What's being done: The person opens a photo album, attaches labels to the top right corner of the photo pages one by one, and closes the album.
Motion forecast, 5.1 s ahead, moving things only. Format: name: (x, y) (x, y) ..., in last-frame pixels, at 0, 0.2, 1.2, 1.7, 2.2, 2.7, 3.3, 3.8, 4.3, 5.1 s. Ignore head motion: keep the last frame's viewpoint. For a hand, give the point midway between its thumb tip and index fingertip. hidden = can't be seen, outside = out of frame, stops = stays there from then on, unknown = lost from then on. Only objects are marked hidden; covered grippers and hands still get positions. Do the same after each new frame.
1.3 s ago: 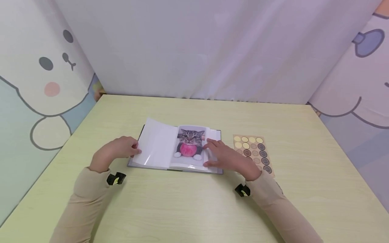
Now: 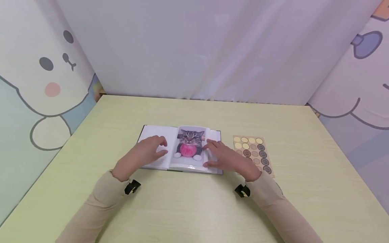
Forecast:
left hand: (163, 151) (172, 152) (182, 156) stops
right hand: (203, 158) (204, 158) (224, 150) (252, 148) (255, 148) stops

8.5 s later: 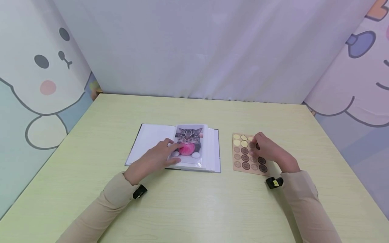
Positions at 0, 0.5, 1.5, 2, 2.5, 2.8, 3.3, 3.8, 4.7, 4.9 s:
round tan sticker: (252, 144) (252, 144) (253, 144) (254, 144) (253, 145) (248, 143) (210, 129) (200, 128) stops
right hand: (254, 150) (255, 150) (256, 145) (258, 144) (258, 143) (251, 142) (213, 129) (202, 126) stops

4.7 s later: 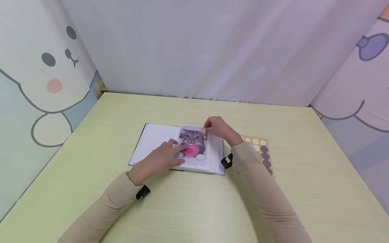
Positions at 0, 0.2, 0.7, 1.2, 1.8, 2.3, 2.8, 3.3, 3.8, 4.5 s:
left hand: (185, 156) (185, 156) (186, 156) (186, 156) (185, 156) (186, 156) (186, 156) (192, 166) (194, 168) (195, 164)
right hand: (205, 129) (205, 129) (204, 131) (208, 126) (202, 149) (203, 159) stops

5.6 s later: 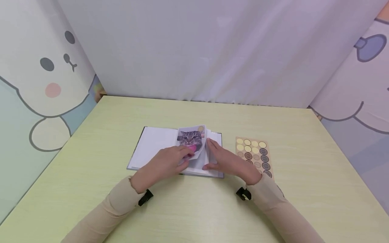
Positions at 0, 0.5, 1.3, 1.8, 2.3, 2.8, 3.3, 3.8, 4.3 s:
left hand: (191, 160) (176, 155) (142, 155) (131, 160) (132, 166) (131, 166) (142, 157) (182, 160) (191, 166)

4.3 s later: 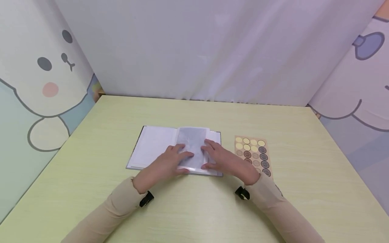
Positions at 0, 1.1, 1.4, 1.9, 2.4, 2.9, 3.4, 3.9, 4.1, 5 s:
left hand: (191, 165) (192, 166) (192, 165) (191, 163) (188, 160) (183, 153) (173, 141) (159, 134) (152, 136) (138, 152)

